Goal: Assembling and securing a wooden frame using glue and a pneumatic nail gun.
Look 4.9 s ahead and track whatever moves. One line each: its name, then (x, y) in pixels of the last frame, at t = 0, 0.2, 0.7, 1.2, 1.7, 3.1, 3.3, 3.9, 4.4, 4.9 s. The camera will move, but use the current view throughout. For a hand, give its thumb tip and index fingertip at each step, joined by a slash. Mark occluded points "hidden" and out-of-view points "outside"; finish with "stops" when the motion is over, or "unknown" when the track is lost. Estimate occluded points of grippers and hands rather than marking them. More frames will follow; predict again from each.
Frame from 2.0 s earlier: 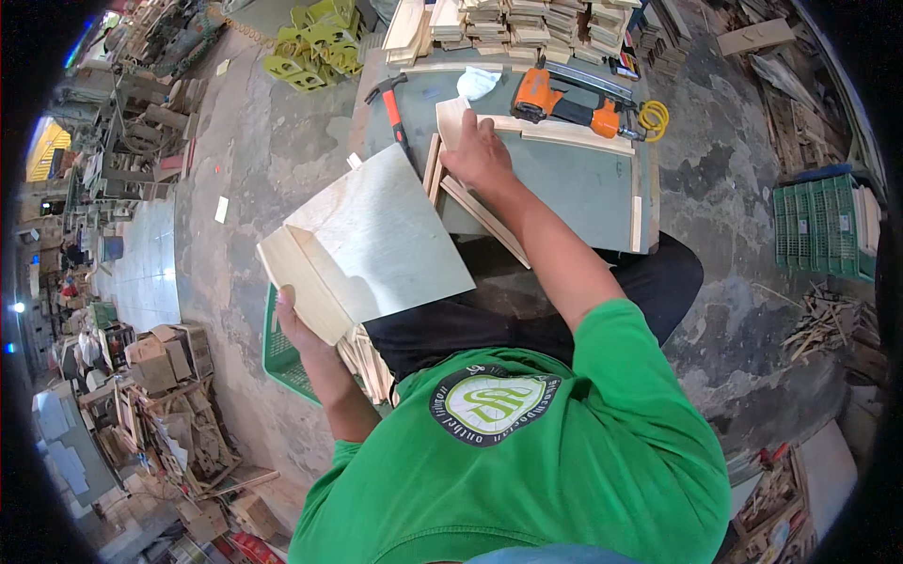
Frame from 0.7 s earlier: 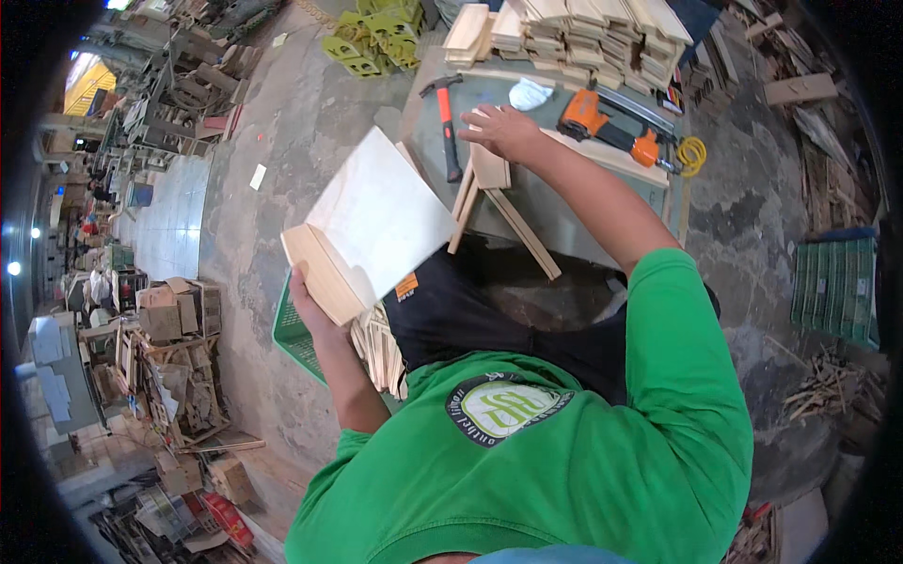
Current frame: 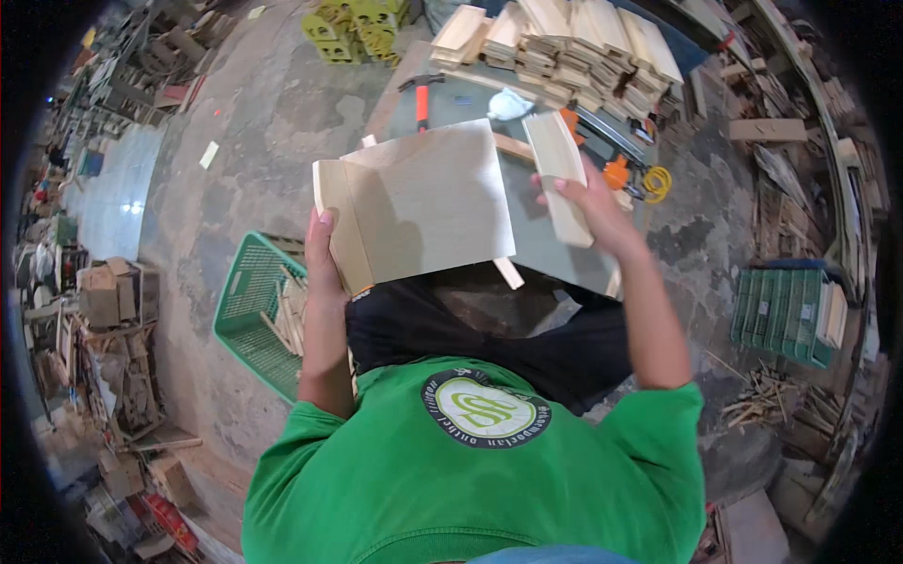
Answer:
thin plywood panel: (426, 202) (487, 217) (528, 243) (535, 247) (563, 241) (568, 229) (566, 227) (563, 231) (561, 232) (575, 230)
wooden side board: (340, 226) (406, 219) (465, 231) (485, 233) (522, 216) (525, 209) (524, 207) (517, 209) (518, 210) (533, 206)
wooden side board: (559, 179) (578, 237) (600, 266) (598, 267) (611, 258) (621, 249) (621, 249) (615, 249) (612, 247) (625, 248)
left hand: (327, 213)/(343, 192) (390, 204)/(405, 184) (450, 213)/(456, 193) (471, 213)/(475, 194) (524, 203)/(518, 200) (530, 189)/(524, 174) (532, 184)/(527, 172) (527, 183)/(519, 174) (529, 180)/(517, 172) (502, 165)/(489, 164)
right hand: (554, 185)/(549, 163) (591, 228)/(575, 216) (617, 259)/(601, 239) (599, 267)/(594, 247) (613, 257)/(615, 254) (565, 274)/(570, 250) (566, 272)/(570, 249) (617, 221)/(632, 215) (620, 219)/(623, 215) (556, 262)/(566, 253)

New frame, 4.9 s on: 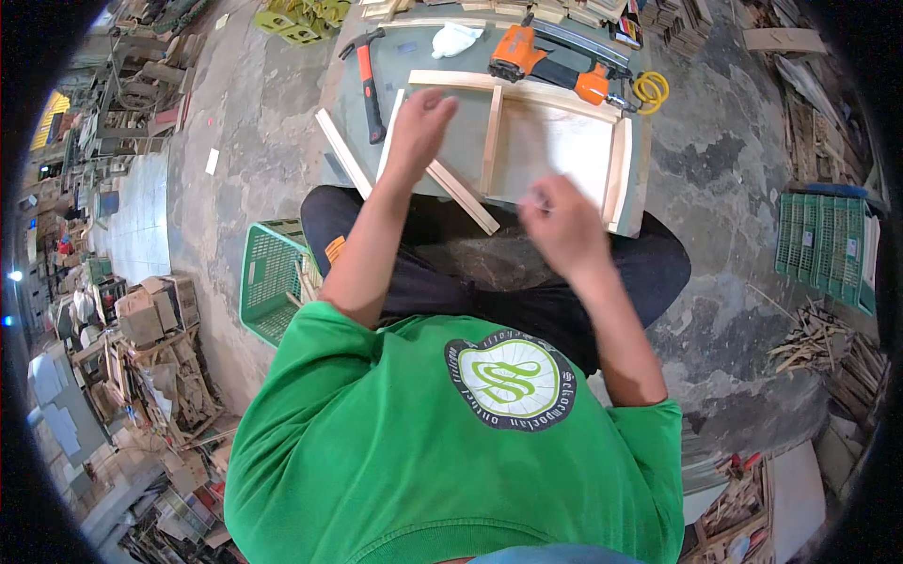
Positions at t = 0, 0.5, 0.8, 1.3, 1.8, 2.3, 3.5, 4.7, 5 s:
grooved wooden strip: (454, 189) (427, 219) (504, 262) (539, 224) (542, 217) (544, 215) (544, 232) (532, 213) (547, 215)
left hand: (453, 103)/(445, 106) (438, 221)/(446, 224) (487, 266)/(493, 277) (482, 220)/(476, 217) (476, 212)/(477, 213) (477, 209)/(475, 203) (473, 240)/(471, 232) (482, 217)/(480, 208) (483, 216)/(481, 207)
right hand: (530, 199)/(542, 187) (472, 277)/(479, 256) (551, 247)/(554, 219) (597, 229)/(599, 233) (598, 227)/(603, 234) (602, 228)/(607, 236) (611, 247)/(619, 241) (526, 193)/(539, 185) (489, 168)/(502, 156)

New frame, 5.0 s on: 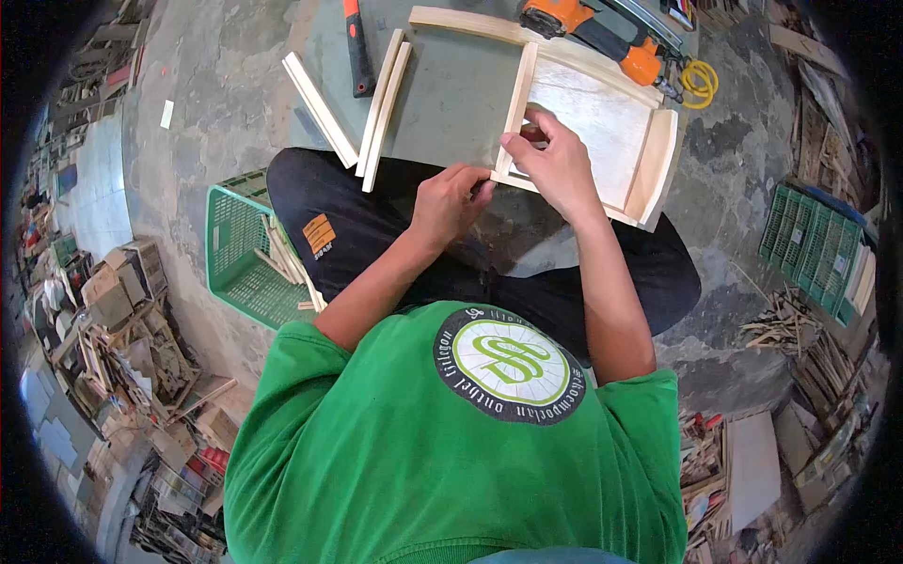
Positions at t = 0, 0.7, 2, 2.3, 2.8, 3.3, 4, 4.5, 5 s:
wooden side board: (653, 165) (653, 165) (653, 165) (653, 165) (653, 165) (653, 165) (628, 132) (641, 144) (645, 152)
grooved wooden strip: (564, 196) (563, 197) (569, 191) (540, 180) (546, 179) (549, 174) (528, 168) (533, 174) (550, 180)
left hand: (488, 186)/(487, 176) (490, 185)/(484, 175) (548, 222)/(539, 207) (588, 203)/(608, 189) (587, 197)/(616, 172) (595, 197)/(635, 162) stops
right hand: (506, 137)/(518, 120) (504, 136)/(513, 122) (631, 226)/(645, 208) (616, 223)/(632, 210) (615, 212)/(626, 208) (609, 213)/(616, 197) (647, 108)/(647, 102) (670, 135)/(675, 128) (612, 216)/(624, 203)

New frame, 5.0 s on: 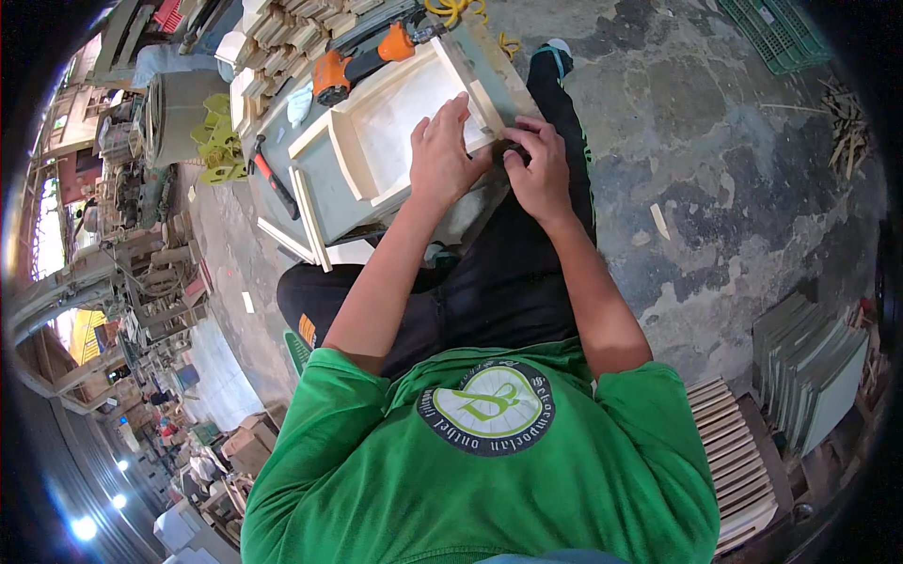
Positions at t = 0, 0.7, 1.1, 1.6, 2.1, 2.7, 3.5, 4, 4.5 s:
orange pneumatic nail gun: (361, 62) (361, 62) (361, 62) (361, 62) (361, 62) (375, 38) (586, 181) (575, 182) (573, 181)
right hand: (513, 153)/(510, 133) (526, 160)/(505, 134) (526, 157)/(519, 127) (523, 167)/(512, 139) (460, 47)/(455, 30) (387, 45)/(371, 30) (596, 198)/(570, 167) (577, 194)/(559, 173) (573, 192)/(558, 171)

